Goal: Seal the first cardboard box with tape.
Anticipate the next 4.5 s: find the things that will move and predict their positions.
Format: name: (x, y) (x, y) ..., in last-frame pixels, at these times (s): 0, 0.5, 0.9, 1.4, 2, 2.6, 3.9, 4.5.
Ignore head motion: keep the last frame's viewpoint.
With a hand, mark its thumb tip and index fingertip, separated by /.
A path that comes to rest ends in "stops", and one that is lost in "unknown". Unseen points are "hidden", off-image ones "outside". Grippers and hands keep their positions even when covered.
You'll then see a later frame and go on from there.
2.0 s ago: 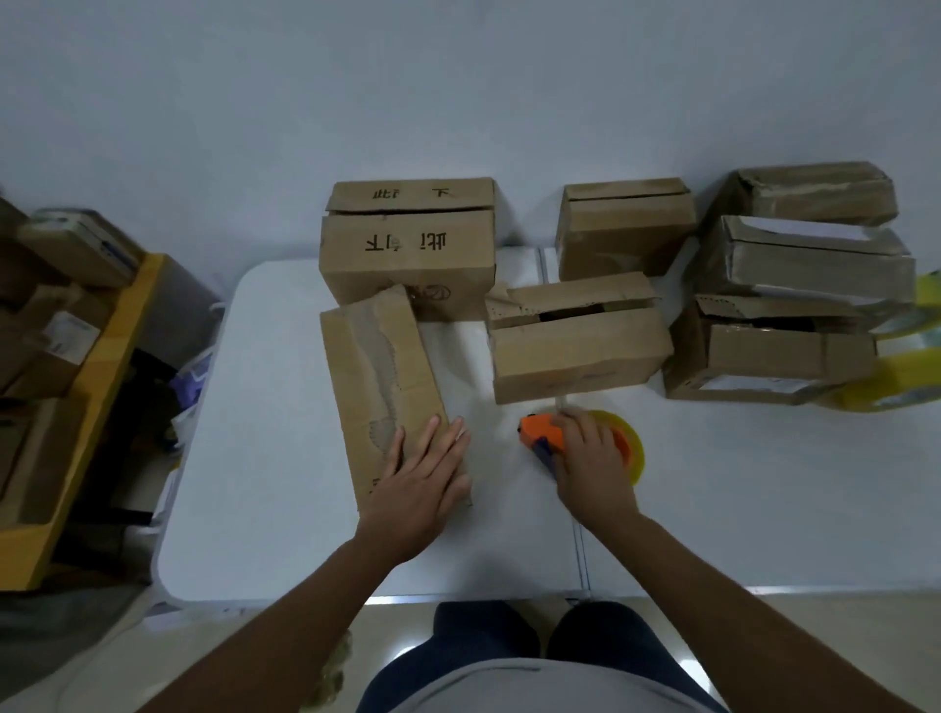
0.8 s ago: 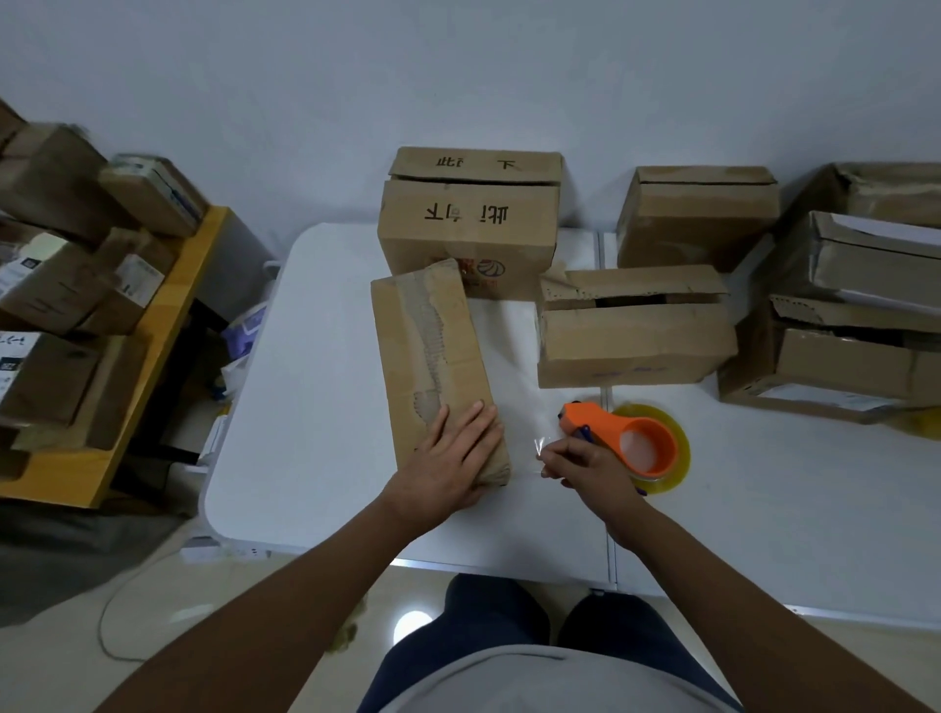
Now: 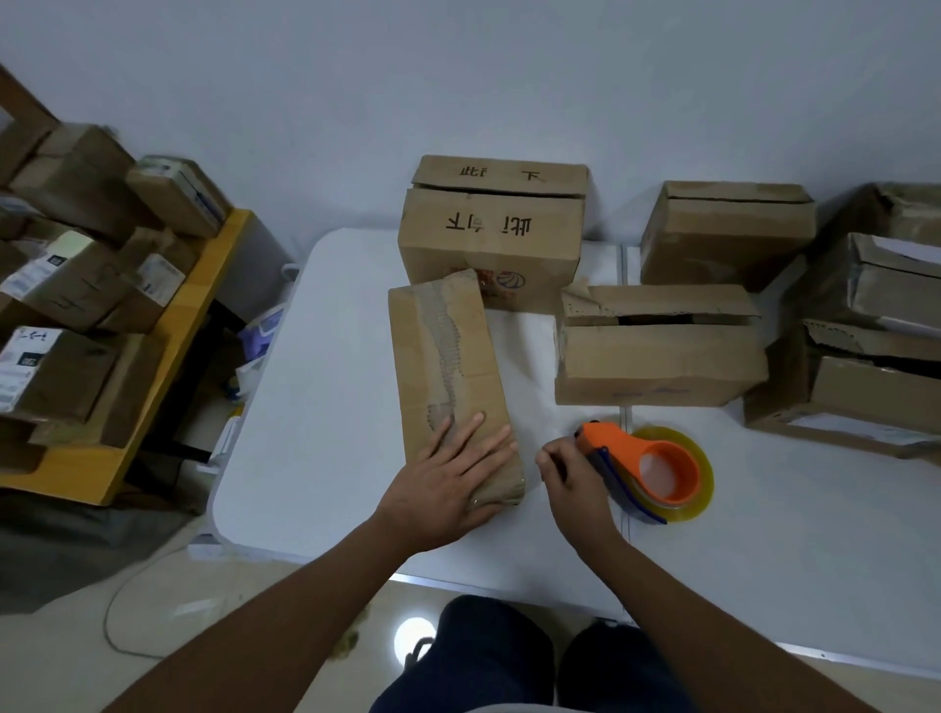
long narrow cardboard box with torn strip: (454, 387) (454, 387) (454, 387) (454, 387) (454, 387) (454, 387) (454, 387) (440, 410)
left hand: (501, 501)/(507, 440) (501, 493)/(505, 436) (501, 494)/(503, 438) (501, 500)/(507, 439) (383, 468)/(407, 475) (408, 511)/(416, 516) (414, 513)/(436, 469) (411, 447)/(389, 394)
right hand: (541, 457)/(543, 472) (517, 443)/(517, 440) (513, 480)/(514, 442) (506, 492)/(511, 427) (439, 509)/(439, 438) (439, 501)/(449, 442) (444, 504)/(451, 443) (509, 424)/(499, 426)

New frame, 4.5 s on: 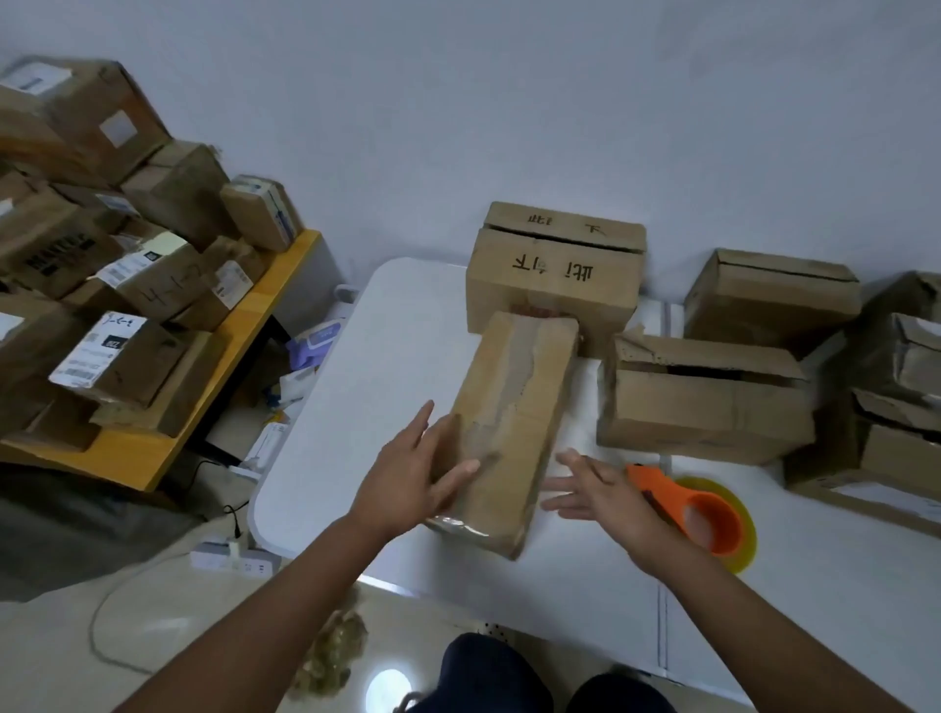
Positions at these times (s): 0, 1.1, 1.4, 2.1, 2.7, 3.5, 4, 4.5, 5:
long narrow cardboard box with torn strip: (504, 431) (502, 426) (522, 415) stops
orange and blue tape dispenser: (694, 515) (694, 515) (685, 510) (682, 531) (694, 550) (693, 534) (708, 539) (684, 530) (681, 524)
left hand: (476, 462)/(450, 412) (508, 479)/(485, 420) (542, 463)/(515, 410) (560, 513)/(562, 460) (643, 490)/(642, 499) (576, 460)/(588, 469) (451, 501)/(465, 501) (452, 511)/(455, 516) (485, 506)/(457, 516)
right hand: (567, 453)/(553, 455) (555, 475)/(544, 472) (677, 511)/(692, 509) (716, 528)/(699, 517) (715, 521)/(708, 526) (696, 494)/(699, 503) (695, 495)/(712, 521) (662, 492)/(705, 519) (659, 489)/(700, 511)

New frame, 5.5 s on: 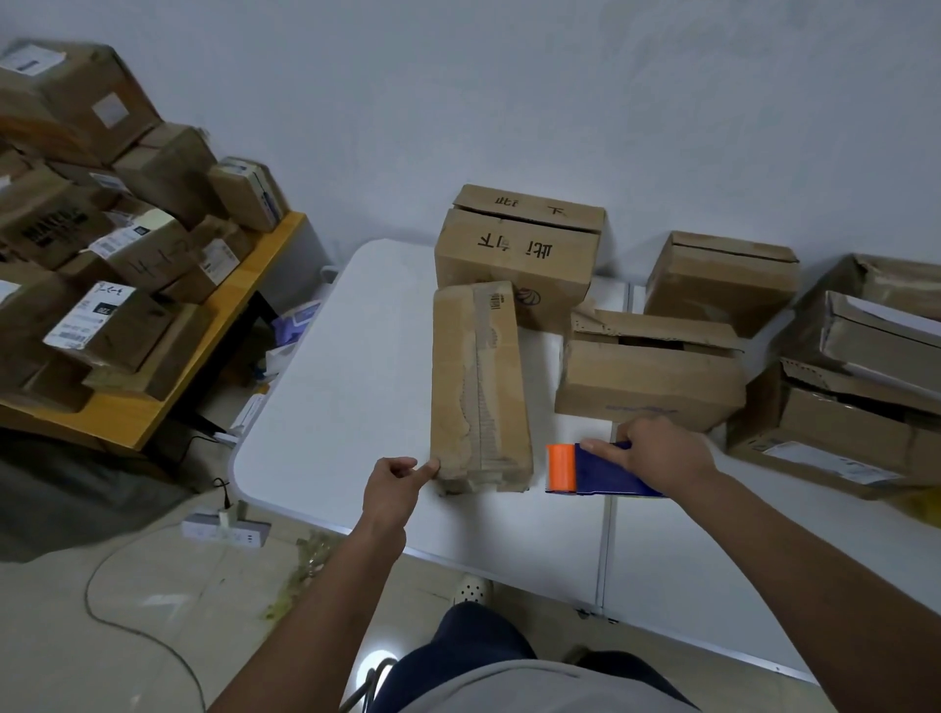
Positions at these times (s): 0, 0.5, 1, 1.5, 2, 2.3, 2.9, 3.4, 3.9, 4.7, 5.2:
orange and blue tape dispenser: (606, 469) (599, 473) (592, 472) (597, 474) (606, 477) (617, 480) (641, 474) (612, 459) (608, 467) (635, 476) (635, 476)
left hand: (435, 459)/(416, 464) (420, 460)/(424, 471) (391, 456)/(393, 478) (471, 487)/(486, 466) (540, 454)/(551, 433) (543, 455)/(557, 423) (543, 458)/(553, 428) (544, 459)/(550, 420) (546, 456)/(546, 421) (509, 463)/(524, 432) (505, 466)/(523, 434)
right hand: (583, 439)/(622, 456) (579, 440)/(617, 454) (572, 441)/(613, 455) (579, 442)/(617, 460) (590, 444)/(627, 470) (605, 449)/(632, 463) (629, 445)/(666, 452) (609, 459)/(623, 444) (597, 456)/(623, 449) (579, 488)/(566, 446) (575, 472)/(570, 480)

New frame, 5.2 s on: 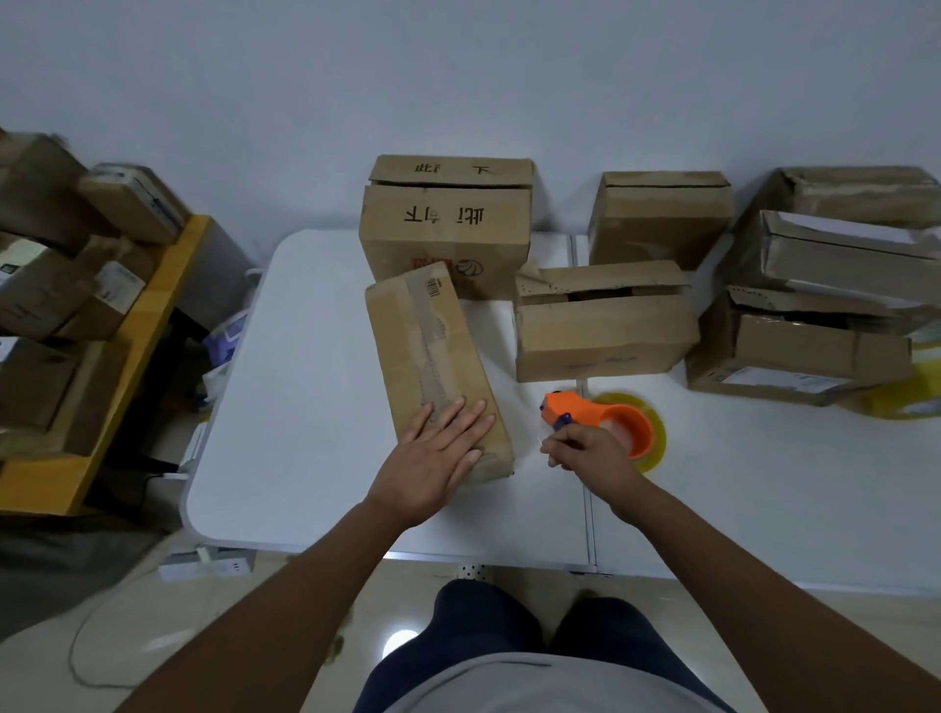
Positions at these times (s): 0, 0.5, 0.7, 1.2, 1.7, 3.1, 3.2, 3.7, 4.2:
left hand: (474, 452)/(487, 414) (484, 473)/(485, 419) (512, 480)/(480, 429) (500, 470)/(491, 410) (494, 465)/(489, 409) (365, 473)/(400, 481) (376, 477)/(400, 482) (384, 471)/(397, 480) (400, 466)/(404, 464)
right hand: (546, 443)/(543, 452) (546, 443)/(545, 448) (544, 444)/(545, 453) (530, 434)/(534, 447) (509, 427)/(508, 431) (426, 488)/(419, 425) stops

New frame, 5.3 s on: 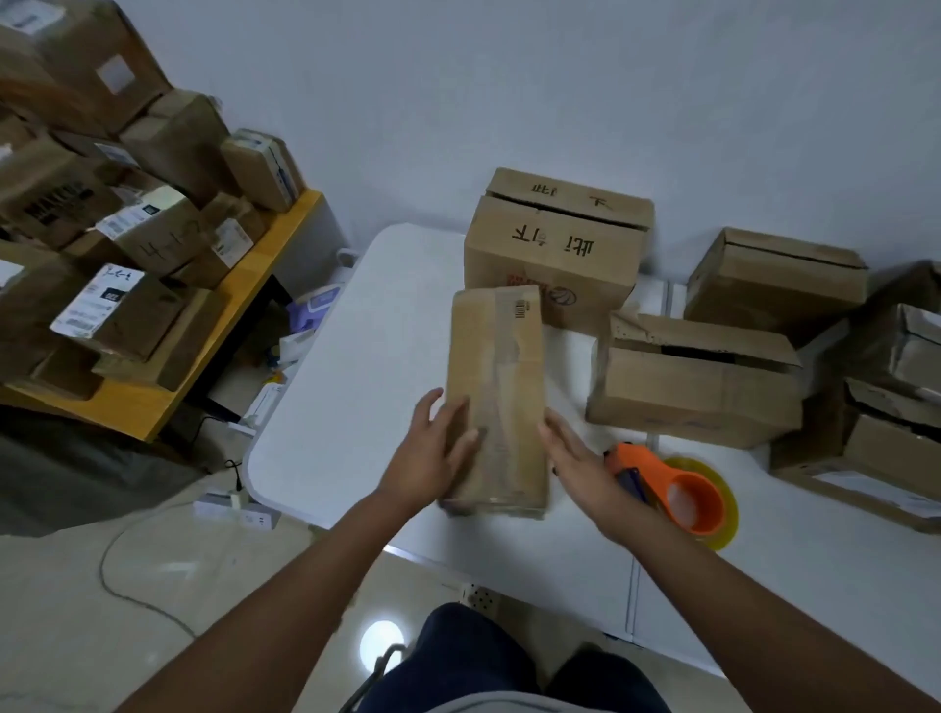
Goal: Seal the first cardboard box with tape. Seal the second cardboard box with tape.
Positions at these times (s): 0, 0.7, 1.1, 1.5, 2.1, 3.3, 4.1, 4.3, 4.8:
long narrow cardboard box with torn strip: (497, 400) (383, 297) (408, 245) (404, 258) stops
cardboard box with Chinese characters and red logo: (557, 250) (557, 250) (557, 250) (556, 242) (555, 155) (464, 454) (490, 418) (495, 415) (494, 427)
cardboard box with loose flaps and small blue print: (695, 379) (695, 379) (695, 379) (695, 379) (677, 362) (685, 375) stops
left hand: (474, 431)/(461, 398) (416, 324)/(377, 291) (444, 251)/(415, 229) (484, 234)/(482, 229) (454, 78)/(450, 93) (352, 400)/(351, 399) (474, 414)/(493, 367) (501, 445)/(518, 384) (492, 452)/(511, 395)
right hand: (536, 417)/(535, 408) (529, 357)/(518, 364) (608, 290)/(606, 285) (608, 266)/(623, 268) (655, 163)/(692, 125) (570, 471)/(586, 442) (626, 482)/(617, 475) (655, 498)/(667, 487) (641, 462)/(651, 485)

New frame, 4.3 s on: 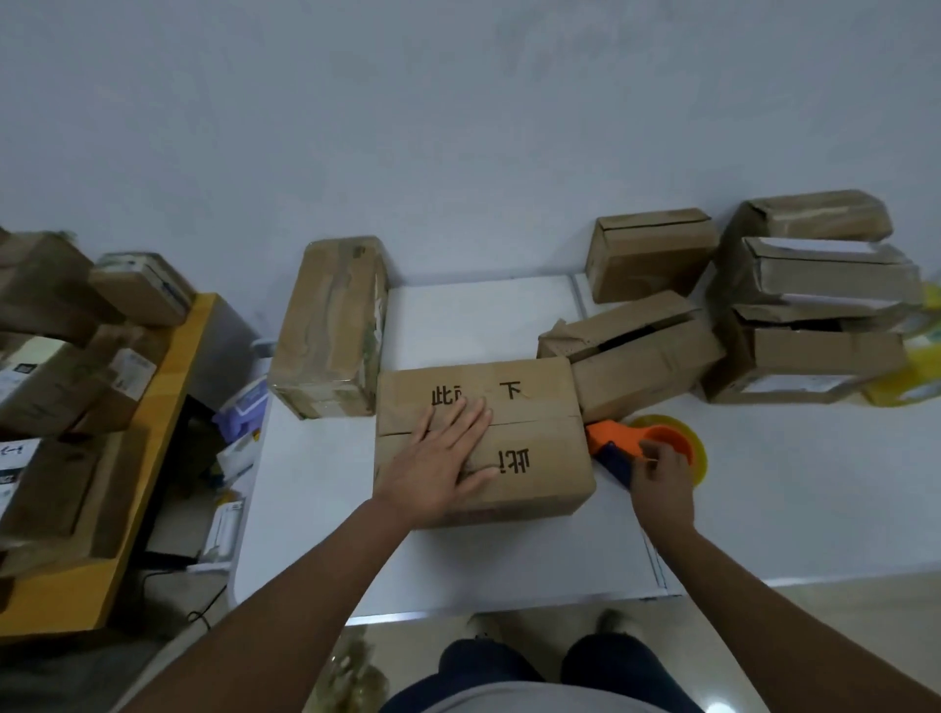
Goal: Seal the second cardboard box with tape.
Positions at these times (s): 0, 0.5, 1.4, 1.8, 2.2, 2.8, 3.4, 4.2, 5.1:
orange and blue tape dispenser: (647, 450) (645, 449) (519, 385) (503, 403) (501, 408) (497, 410) (493, 410) (529, 421) (510, 422)
left hand: (495, 467)/(487, 406) (489, 477)/(485, 418) (490, 473)/(484, 422) (423, 455)/(432, 417) (439, 452)/(453, 435) (431, 408)/(447, 402) (420, 382)/(437, 406) (345, 405)/(363, 413) (379, 431)/(389, 442)
right hand: (638, 459)/(643, 446) (612, 435)/(628, 451) (523, 332)/(545, 384) (491, 353)/(511, 391) (469, 359)/(510, 394) (477, 365)/(500, 392) (463, 365)/(496, 391) (480, 384)/(522, 390) (461, 383)/(509, 386)

